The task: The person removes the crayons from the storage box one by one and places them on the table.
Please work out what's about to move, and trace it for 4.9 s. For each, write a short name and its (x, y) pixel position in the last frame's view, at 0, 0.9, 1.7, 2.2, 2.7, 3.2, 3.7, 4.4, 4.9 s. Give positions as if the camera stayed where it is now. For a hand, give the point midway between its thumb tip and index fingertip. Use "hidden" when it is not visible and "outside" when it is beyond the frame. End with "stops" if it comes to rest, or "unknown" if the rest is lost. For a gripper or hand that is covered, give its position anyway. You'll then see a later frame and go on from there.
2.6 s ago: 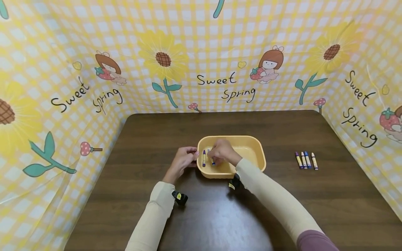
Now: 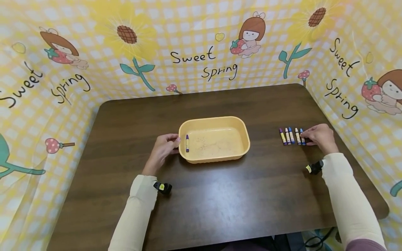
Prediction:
purple crayon: (187, 144) (187, 144) (187, 144) (187, 144) (189, 144) (190, 144) (192, 141) (224, 130) (264, 132)
right hand: (293, 134) (231, 117) (184, 132) (181, 140) (181, 145) (181, 144) (182, 139) (215, 127) (258, 126)

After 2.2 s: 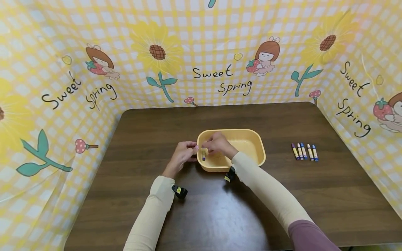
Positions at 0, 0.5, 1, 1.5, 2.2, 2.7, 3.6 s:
purple crayon: (203, 153) (204, 152) (205, 152) (207, 149) (239, 140) (278, 143) hidden
right hand: (198, 147) (197, 152) (198, 151) (199, 146) (231, 136) (272, 137) unknown

